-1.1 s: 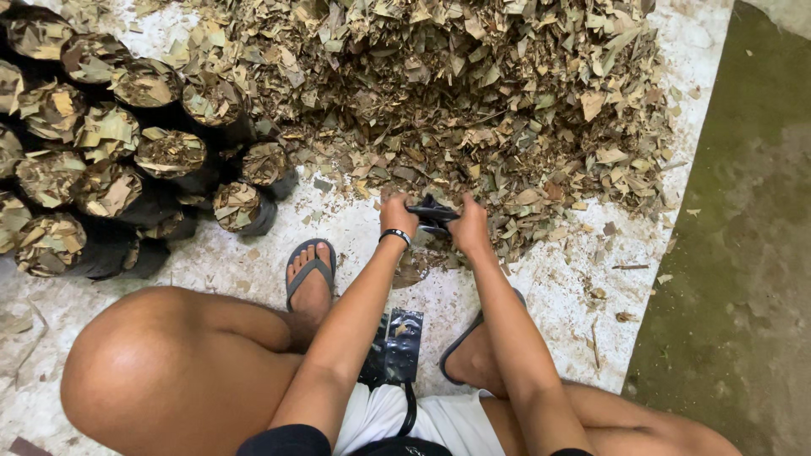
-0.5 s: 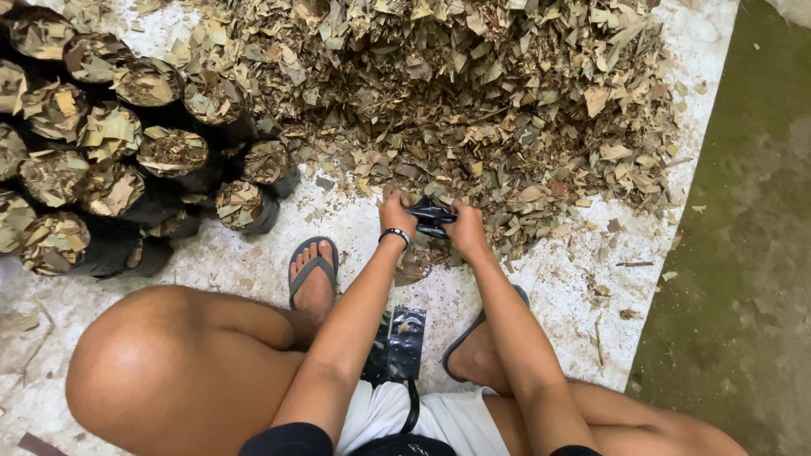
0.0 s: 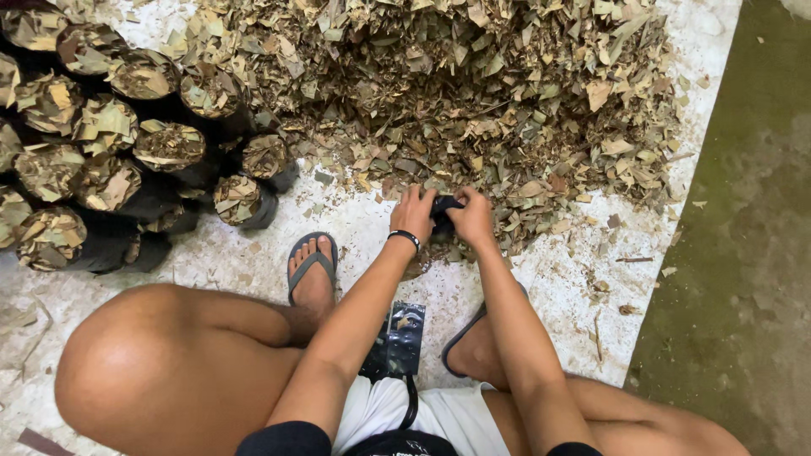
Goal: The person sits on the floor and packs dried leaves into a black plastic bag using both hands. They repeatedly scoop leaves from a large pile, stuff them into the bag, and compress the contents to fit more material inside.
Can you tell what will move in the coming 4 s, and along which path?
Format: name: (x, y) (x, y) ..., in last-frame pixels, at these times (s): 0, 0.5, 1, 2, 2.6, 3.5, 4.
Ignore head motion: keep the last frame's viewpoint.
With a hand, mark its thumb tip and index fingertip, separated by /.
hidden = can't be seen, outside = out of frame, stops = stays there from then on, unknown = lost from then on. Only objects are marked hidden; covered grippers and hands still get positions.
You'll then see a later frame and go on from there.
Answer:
small black plastic bag: (444, 210) (429, 203) (440, 207) (487, 181) (487, 190) (500, 184) (486, 187)
left hand: (426, 220)/(430, 194) (409, 210)/(407, 191) (414, 199)/(425, 183) (465, 204)/(461, 185) (481, 204)/(480, 194) (461, 180)/(477, 156) (467, 169)/(462, 150)
right hand: (452, 210)/(459, 201) (425, 216)/(425, 203) (439, 215)/(429, 205) (486, 174)/(483, 172) (461, 197)/(467, 185) (479, 183)/(483, 170) (468, 182)/(472, 168)

